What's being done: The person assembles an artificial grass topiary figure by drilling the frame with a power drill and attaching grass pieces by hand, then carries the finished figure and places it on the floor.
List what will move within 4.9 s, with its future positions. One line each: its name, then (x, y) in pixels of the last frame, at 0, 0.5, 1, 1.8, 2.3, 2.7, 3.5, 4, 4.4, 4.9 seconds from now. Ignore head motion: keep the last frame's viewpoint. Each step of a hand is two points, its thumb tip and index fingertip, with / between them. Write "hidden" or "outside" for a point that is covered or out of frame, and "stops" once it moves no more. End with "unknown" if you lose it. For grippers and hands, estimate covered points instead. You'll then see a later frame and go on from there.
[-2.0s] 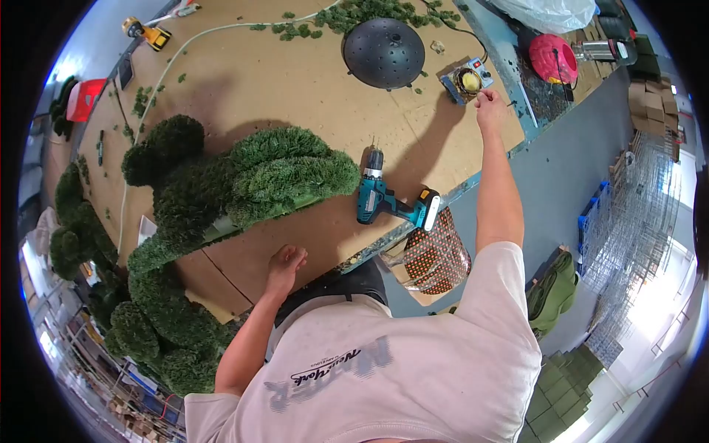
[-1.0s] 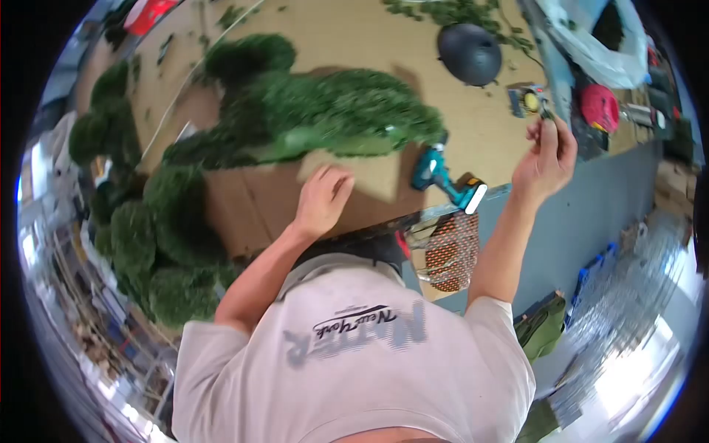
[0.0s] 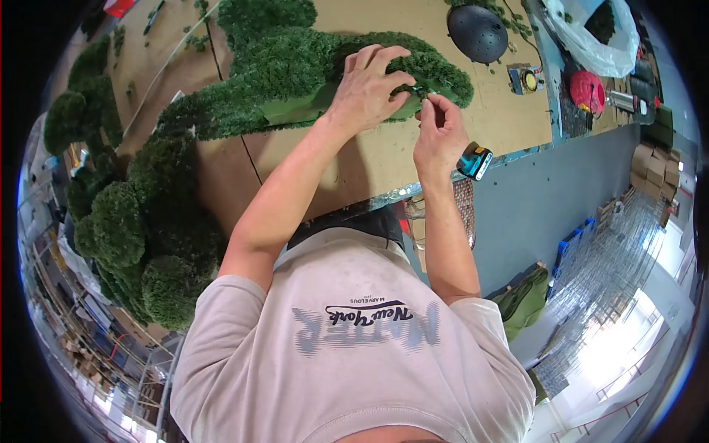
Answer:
green artificial grass dog topiary: (310, 72) (310, 72) (310, 72) (310, 72) (310, 72) (310, 72) (310, 72) (315, 72) (312, 76) (320, 97)
left hand: (403, 96)/(408, 85) (401, 93)/(404, 82) (398, 90)/(402, 81) (402, 92)/(403, 80) (405, 89)/(405, 80) (406, 86)/(406, 80) (257, 85)/(253, 63) (154, 116)/(156, 112) (162, 116)/(166, 111) (170, 164)/(170, 157)
right hand: (425, 105)/(429, 100) (419, 99)/(424, 95) (416, 98)/(422, 93) (415, 93)/(419, 89) (418, 93)/(425, 93) (418, 92)/(429, 92) (438, 105)/(438, 110) (487, 72)/(485, 71) (458, 64)/(454, 70) (460, 123)/(454, 120)

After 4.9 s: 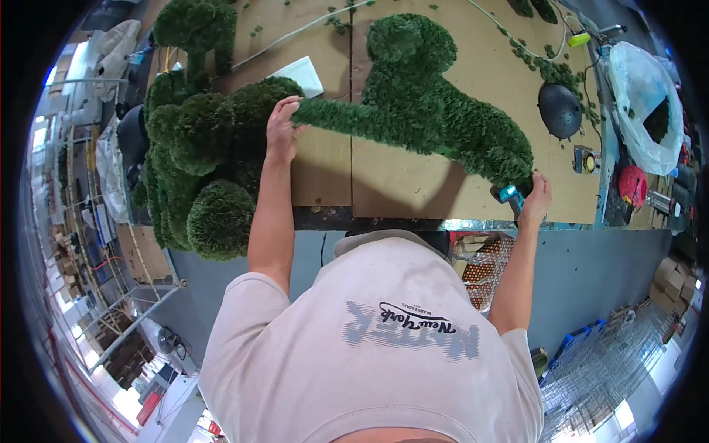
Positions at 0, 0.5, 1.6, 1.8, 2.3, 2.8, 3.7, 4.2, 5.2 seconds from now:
green artificial grass dog topiary: (432, 116) (428, 128) (418, 150) (417, 155) (414, 156) (435, 180) (368, 299) (377, 334) (206, 329)
left hand: (296, 104)/(297, 98) (291, 124)/(292, 116) (334, 82)/(349, 78) (348, 82)/(378, 78) (328, 85)/(356, 78) (331, 83)/(375, 79) (389, 275)/(406, 302) (466, 388)/(447, 390) (222, 389)/(223, 380)
right hand: (537, 173)/(533, 171) (527, 198)/(524, 194) (506, 230)/(508, 225) (515, 229)/(502, 222) (513, 208)/(498, 203) (518, 272)/(510, 261) (337, 370)/(341, 358) (270, 342)/(282, 339) (158, 283)/(168, 286)

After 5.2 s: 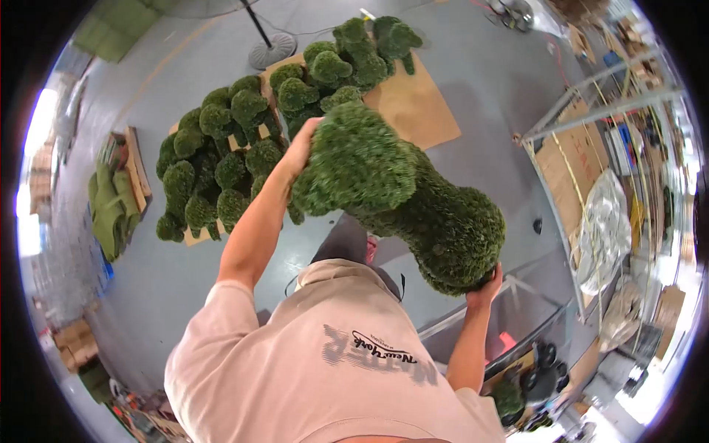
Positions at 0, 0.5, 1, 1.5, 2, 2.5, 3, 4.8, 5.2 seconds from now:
green artificial grass dog topiary: (404, 199) (438, 124) (414, 114) (398, 123) stops
left hand: (323, 115)/(338, 124) (400, 58)/(404, 72) (405, 60)/(398, 68) (401, 72)/(392, 79) (384, 75)/(381, 78) (397, 151)/(392, 161) (422, 205)/(420, 214) (477, 226)/(476, 228) (508, 231)/(507, 232)
right hand: (501, 261)/(486, 249) (507, 166)/(495, 162) (452, 155)/(444, 153) (428, 158)/(421, 155) (432, 162)/(424, 172) (469, 139)/(466, 147) (508, 147)/(507, 153) (517, 121)/(514, 118) (427, 86)/(431, 87)

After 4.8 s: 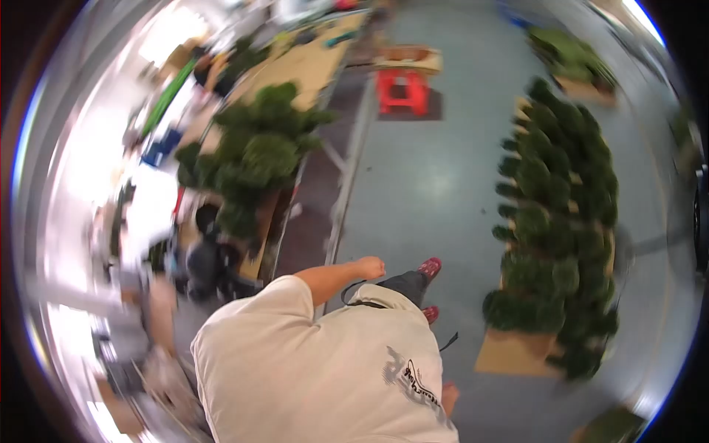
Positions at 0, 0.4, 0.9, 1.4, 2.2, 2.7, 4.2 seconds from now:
green artificial grass dog topiary: (244, 166) (244, 166) (244, 166) (244, 166) (255, 111) (259, 73) outside
left hand: (380, 273)/(379, 274) (354, 309)/(352, 310) (342, 250)/(343, 252) (322, 171)/(326, 180) (310, 182)/(314, 189) (317, 178)/(309, 181) (314, 74)/(318, 76)
right hand: (439, 390)/(443, 389) (518, 311)/(516, 315) (456, 216)/(457, 220) (452, 107)/(454, 114) (249, 79)/(250, 84) (243, 101)/(246, 109) (306, 15)/(313, 21)

